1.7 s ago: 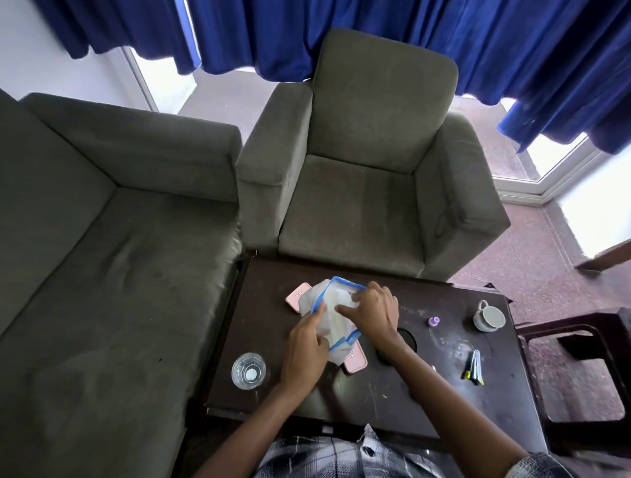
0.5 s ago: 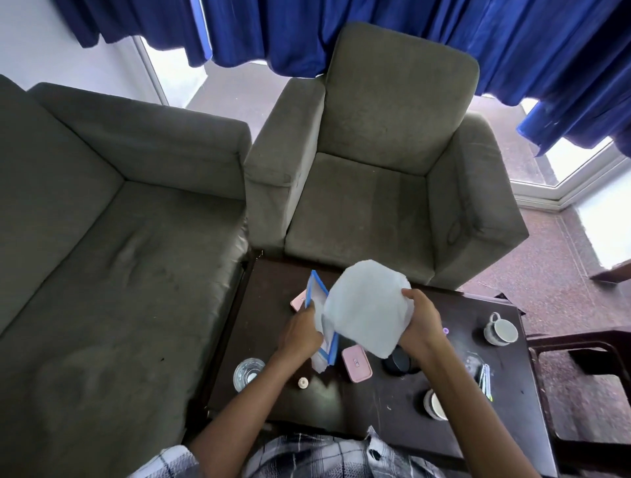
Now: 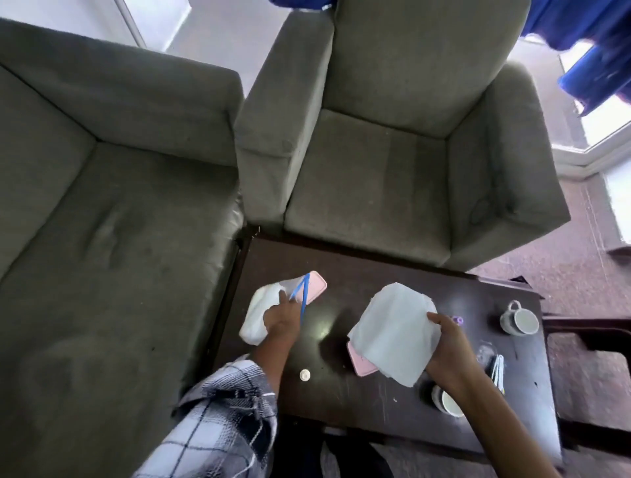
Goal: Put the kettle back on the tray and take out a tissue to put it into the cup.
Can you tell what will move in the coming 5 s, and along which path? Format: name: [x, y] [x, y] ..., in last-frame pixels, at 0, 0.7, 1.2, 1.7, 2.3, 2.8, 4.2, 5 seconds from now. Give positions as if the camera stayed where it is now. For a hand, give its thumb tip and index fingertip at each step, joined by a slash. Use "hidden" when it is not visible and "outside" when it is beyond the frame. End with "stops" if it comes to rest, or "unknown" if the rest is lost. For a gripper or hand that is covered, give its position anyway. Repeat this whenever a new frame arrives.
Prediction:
clear zip bag of tissues with blue seal: [268, 309] [289, 328] stops
white tissue: [396, 332] [405, 349] [431, 370] [447, 378] [440, 376] [439, 377] [450, 384] [452, 376]
left hand: [293, 306]/[290, 293] [366, 299]/[401, 326] [418, 354]/[418, 342] [439, 365]/[443, 354] [433, 364]/[435, 354] [430, 364]/[435, 356] [412, 355]/[426, 362] [427, 364]/[437, 350]
right hand: [425, 315]/[408, 311] [435, 328]/[418, 319] [478, 352]/[487, 350] [491, 346]/[484, 347] [490, 343]/[483, 337] [473, 349]/[476, 328] [490, 381]/[503, 379] [470, 379]/[467, 364]

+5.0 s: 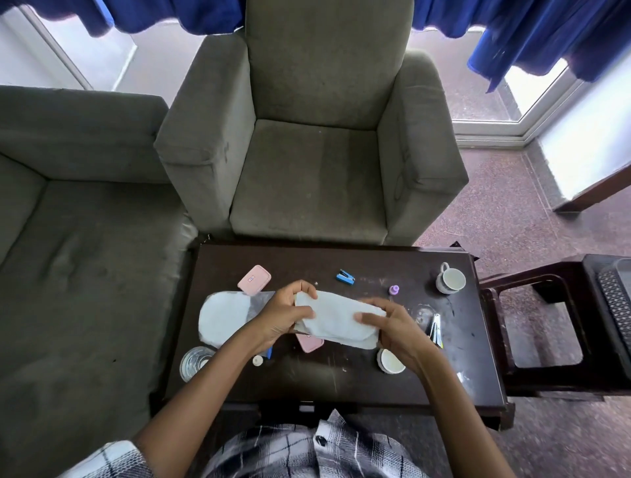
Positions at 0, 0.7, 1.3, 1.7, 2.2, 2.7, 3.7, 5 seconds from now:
white tissue: [339, 319] [369, 309] [370, 317] [355, 317] stops
clear drinking glass: [196, 363] [196, 363] [196, 363] [196, 363] [196, 363] [196, 363] [298, 289] [318, 263]
left hand: [314, 312]/[317, 298] [321, 311]/[326, 308] [316, 330]/[317, 329] [316, 341]/[318, 340] [278, 359]/[286, 356] [209, 385]/[202, 343] [300, 305]/[300, 271] [324, 282]/[313, 243]
right hand: [351, 318]/[351, 308] [395, 308]/[387, 305] [392, 318]/[386, 318] [373, 312]/[366, 303] [364, 336]/[368, 328] [278, 409]/[268, 404] [351, 279]/[349, 277] [381, 344]/[376, 337]

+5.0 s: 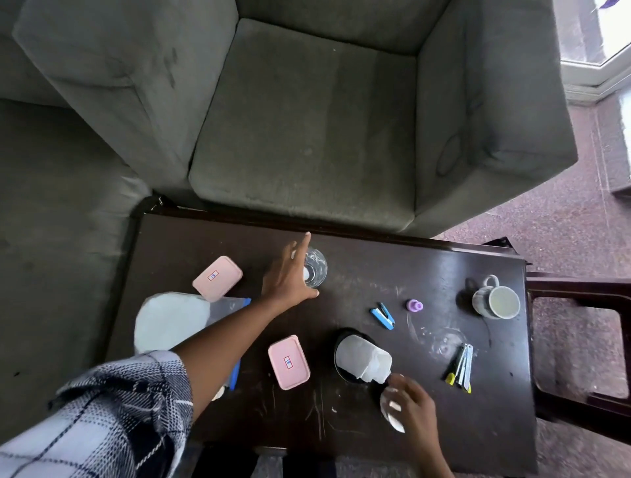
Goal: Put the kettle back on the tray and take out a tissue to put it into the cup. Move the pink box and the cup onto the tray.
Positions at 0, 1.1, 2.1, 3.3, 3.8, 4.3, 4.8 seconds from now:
white tissue: [363, 359] [355, 274] stops
black cup: [353, 360] [346, 276] stops
pink lidded box: [289, 362] [289, 362] [289, 362] [327, 390] outside outside outside
pink lidded box: [217, 278] [217, 278] [217, 278] [239, 356] outside outside outside
left hand: [317, 294]/[306, 234] [305, 285]/[291, 244] [282, 269]/[262, 239] [229, 350]/[224, 341] outside outside outside
right hand: [390, 395]/[384, 382] [348, 293]/[350, 287] [352, 312]/[363, 301] [339, 427]/[336, 437] outside outside outside

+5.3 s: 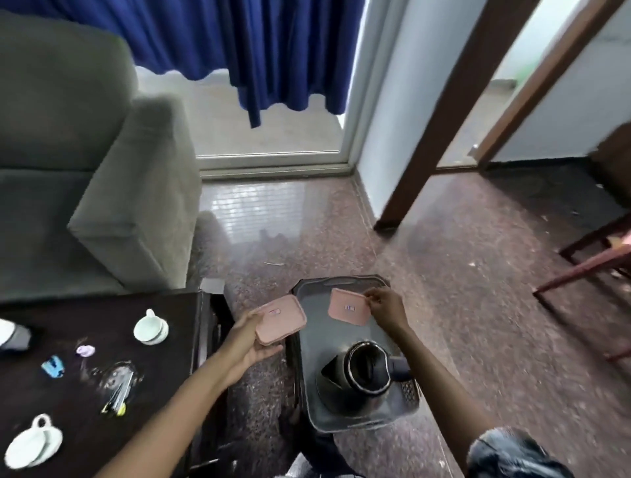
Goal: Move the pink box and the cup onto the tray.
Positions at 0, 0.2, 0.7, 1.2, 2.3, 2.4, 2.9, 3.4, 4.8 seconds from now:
pink lidded box: [349, 306] [343, 312] [324, 306] [318, 301] stops
pink lidded box: [279, 318] [304, 305] [307, 326] [308, 327] [321, 324] stops
left hand: [265, 312]/[270, 308] [298, 306]/[296, 300] [300, 326]/[288, 322] [302, 325]/[290, 319] [288, 335]/[290, 333] [287, 336]/[289, 335] [284, 342]/[288, 339] [155, 426]/[162, 415] outside
right hand: [368, 302]/[362, 302] [360, 304]/[354, 306] [339, 298]/[332, 298] [336, 295]/[337, 289] [339, 324]/[335, 318] [337, 321]/[332, 314] [336, 309]/[337, 308] [191, 391]/[182, 397] [26, 448]/[46, 450]

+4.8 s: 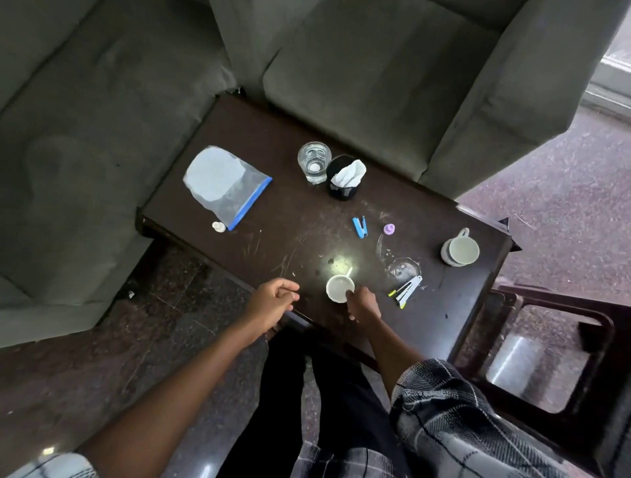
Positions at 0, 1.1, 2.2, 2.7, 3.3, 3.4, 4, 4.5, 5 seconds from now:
white mug: [340, 288] [366, 232] [388, 345] outside outside outside outside outside outside
white mug: [459, 250] [456, 248] [488, 397] outside outside outside outside outside outside
left hand: [288, 294]/[296, 289] [379, 258]/[365, 198] [398, 400]/[397, 344] outside outside outside outside outside outside
right hand: [350, 293]/[351, 299] [452, 257]/[460, 238] [478, 419]/[524, 386] outside outside outside outside outside outside

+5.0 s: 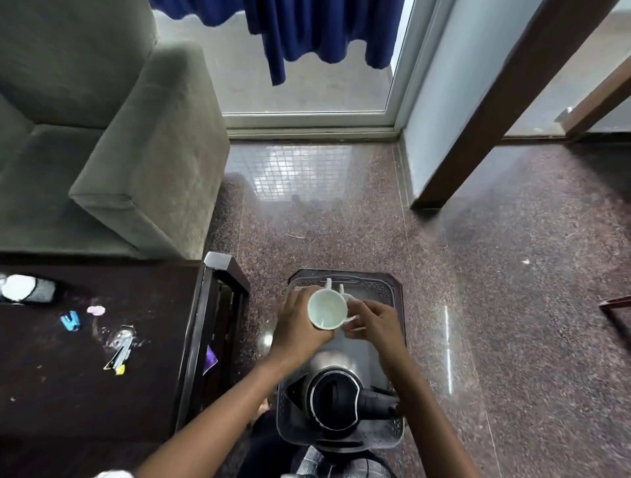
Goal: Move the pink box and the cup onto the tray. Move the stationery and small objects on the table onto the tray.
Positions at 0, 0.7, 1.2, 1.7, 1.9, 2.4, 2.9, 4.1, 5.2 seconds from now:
white mug: [327, 309] [382, 310] [371, 307] [372, 307] [372, 307] [369, 313] [369, 313] hidden hidden
white and yellow stapler: [119, 356] [119, 356] [119, 356] [119, 356] [119, 356] [119, 356] [119, 356] [106, 356] outside
left hand: [337, 330]/[320, 290] [324, 315]/[316, 282] [303, 327]/[304, 305] [305, 335]/[310, 316] [302, 335]/[308, 318] [184, 381]/[190, 368] outside outside outside
right hand: [348, 304]/[342, 307] [399, 309]/[392, 309] [389, 310]/[385, 308] [381, 313]/[380, 306] [370, 316]/[369, 311] [227, 362]/[227, 363] outside [81, 376]/[92, 362] [59, 336]/[58, 322]

